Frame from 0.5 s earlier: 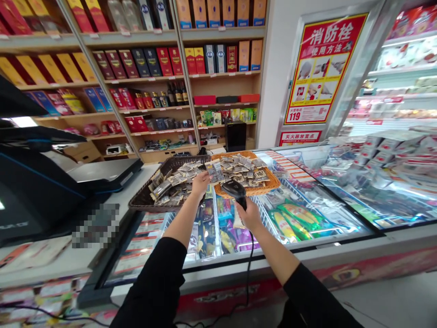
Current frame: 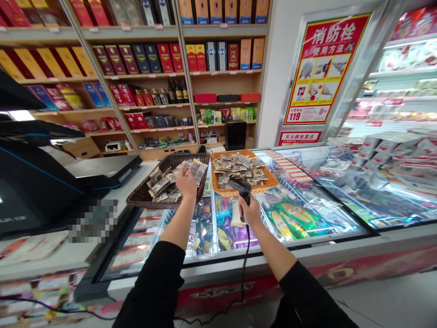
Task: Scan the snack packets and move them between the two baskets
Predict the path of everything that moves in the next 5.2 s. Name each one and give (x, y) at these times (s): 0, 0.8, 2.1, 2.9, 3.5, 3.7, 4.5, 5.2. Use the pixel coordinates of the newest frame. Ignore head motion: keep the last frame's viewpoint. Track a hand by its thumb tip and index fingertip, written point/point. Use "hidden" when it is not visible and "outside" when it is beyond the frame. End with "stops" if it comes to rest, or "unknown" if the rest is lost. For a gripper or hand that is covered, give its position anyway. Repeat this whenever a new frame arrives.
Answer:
black handheld barcode scanner: (242, 190) (259, 183) (235, 193) (250, 189) (250, 187) (251, 188) (234, 193) (242, 190)
clear snack packet with beige edges: hidden hidden hidden hidden (229, 176) (227, 178) (213, 173) (181, 174)
left hand: (192, 170)/(188, 164) (244, 180)/(234, 177) (216, 178)/(214, 170) (224, 178)/(224, 177) (232, 183)/(229, 173) (229, 180)/(227, 174) (213, 176)/(207, 175) (185, 178)/(179, 169)
right hand: (239, 196)/(241, 201) (255, 188)/(256, 194) (236, 204)/(236, 203) (248, 194)/(248, 199) (248, 193)/(248, 198) (248, 194)/(248, 199) (235, 205)/(235, 205) (241, 200)/(242, 205)

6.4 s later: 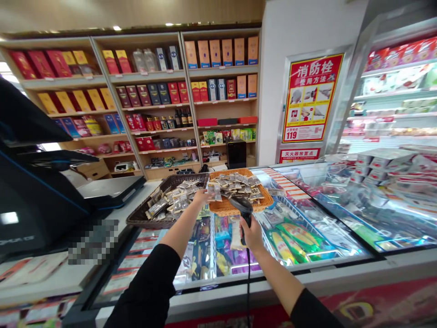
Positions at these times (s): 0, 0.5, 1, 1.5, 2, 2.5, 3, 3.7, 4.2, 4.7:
black handheld barcode scanner: (244, 208) (233, 212) (233, 212) (240, 211) (254, 204) (254, 203) (248, 204) (240, 208) (244, 208) (248, 206)
clear snack packet with beige edges: (214, 191) (209, 191) (210, 192) (182, 196) hidden hidden hidden hidden hidden hidden
clear snack packet with beige edges: hidden hidden hidden hidden hidden (237, 198) (227, 193) (220, 188) (213, 187) hidden
left hand: (217, 194)/(212, 193) (211, 198)/(207, 196) (212, 200)/(209, 195) (184, 200)/(179, 192) (235, 189)/(236, 184) (238, 200)/(234, 200) (225, 191)/(224, 190) (217, 191)/(216, 190) (206, 188)/(204, 186) (215, 197)/(217, 191)
right hand: (241, 217)/(242, 222) (232, 224)/(233, 225) (232, 225)/(233, 227) (238, 220)/(239, 225) (250, 212)/(251, 219) (250, 210)/(250, 216) (244, 214)/(245, 218) (238, 220)/(238, 221) (241, 218)/(242, 222) (244, 215)/(246, 221)

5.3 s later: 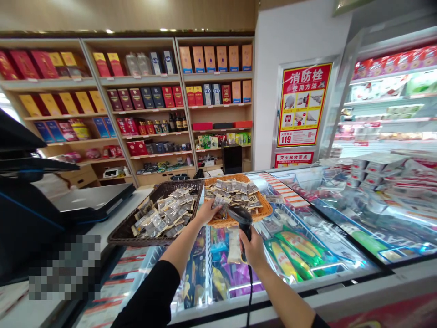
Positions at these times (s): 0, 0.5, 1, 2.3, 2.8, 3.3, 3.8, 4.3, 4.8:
black handheld barcode scanner: (242, 219) (243, 218) (237, 214) (250, 215) (245, 217) (244, 217) (245, 219) (259, 208) (257, 208)
clear snack packet with beige edges: hidden hidden hidden hidden (222, 203) (224, 204) (172, 205) hidden hidden
left hand: (219, 206)/(217, 203) (218, 207)/(219, 200) (218, 208)/(220, 203) (223, 211)/(220, 207) (222, 210)/(223, 206) (222, 211)/(223, 209) (165, 210)/(173, 199) (218, 203)/(218, 196) unknown
right hand: (240, 229)/(241, 234) (240, 228)/(241, 233) (235, 223)/(235, 230) (247, 224)/(247, 232) (242, 227)/(242, 232) (241, 227)/(240, 233) (242, 227)/(242, 234) (256, 214)/(256, 222) (255, 216)/(256, 223)

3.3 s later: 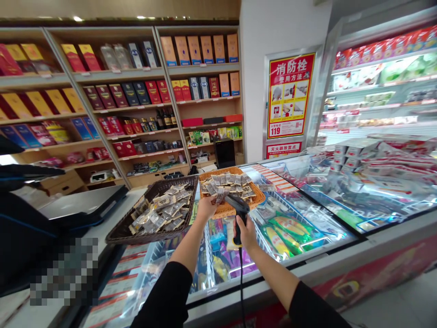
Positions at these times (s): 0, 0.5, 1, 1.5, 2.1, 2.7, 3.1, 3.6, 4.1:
black handheld barcode scanner: (240, 207) (240, 208) (252, 197) (251, 197) (227, 208) (228, 207) (231, 207) (243, 198) (241, 198)
clear snack packet with beige edges: (219, 197) (168, 203) hidden hidden hidden hidden hidden hidden hidden
clear snack packet with beige edges: hidden hidden hidden hidden (202, 191) (203, 192) (177, 199) hidden hidden
left hand: (218, 204)/(219, 202) (162, 208)/(169, 196) (214, 197)/(213, 190) unknown
right hand: (237, 216)/(237, 222) (238, 216)/(239, 223) (250, 203)/(251, 210) (249, 205)/(251, 211) (225, 216)/(227, 220) (226, 217)/(228, 222) (229, 214)/(231, 219) (240, 205)/(240, 206) (238, 205)/(238, 206)

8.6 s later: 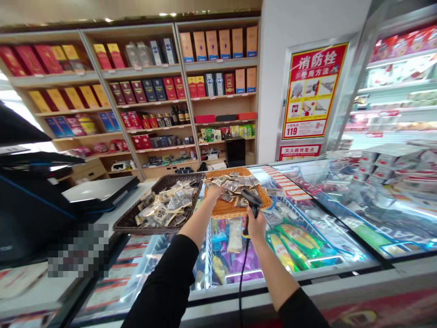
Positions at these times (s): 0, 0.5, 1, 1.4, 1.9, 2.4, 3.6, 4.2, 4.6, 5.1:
black handheld barcode scanner: (253, 200) (248, 201) (226, 211) (227, 212) (230, 210) (231, 210) (229, 208) (226, 211) stops
clear snack packet with beige edges: hidden hidden (207, 194) (206, 192) (172, 200) hidden hidden hidden hidden hidden
left hand: (224, 187)/(223, 188) (229, 189)/(224, 189) (206, 198)/(204, 197) (205, 197)/(201, 197) (174, 201)/(170, 190) (188, 195)/(186, 185) (202, 190)/(198, 193) (194, 194)/(191, 191) (197, 193)/(194, 191) (201, 194)/(199, 190)
right hand: (247, 206)/(249, 214) (244, 207)/(244, 214) (226, 223)/(227, 226) (225, 223)/(227, 226) (228, 220)/(230, 226) (229, 220)/(231, 224) (227, 219)/(229, 222) (225, 223)/(227, 225) stops

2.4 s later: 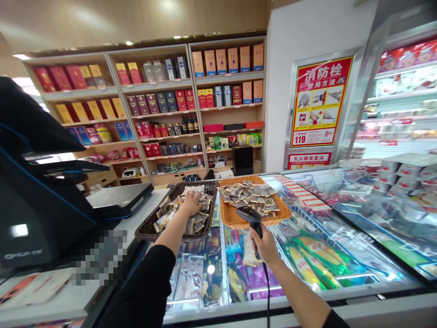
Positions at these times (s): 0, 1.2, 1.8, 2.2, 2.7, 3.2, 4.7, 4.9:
black handheld barcode scanner: (252, 218) (250, 216) (247, 219) (245, 220) (245, 220) (253, 216) (276, 206) (257, 211)
clear snack packet with beige edges: hidden (222, 197) (215, 197) (219, 197) (222, 199) (198, 196) hidden hidden
clear snack packet with beige edges: hidden hidden hidden hidden hidden hidden (251, 202) (234, 197)
left hand: (205, 202)/(203, 192) (221, 197)/(216, 200) (213, 200)/(209, 198) (217, 200)/(213, 197) (220, 201)/(217, 197) (198, 199)/(194, 192) (253, 203)/(250, 198) (235, 203)/(230, 198)
right hand: (250, 228)/(252, 233) (249, 228)/(250, 230) (247, 231)/(248, 234) (246, 233)/(247, 234) (246, 233)/(247, 234) (252, 227)/(252, 229) (271, 212)/(269, 215) (255, 221)/(255, 221)

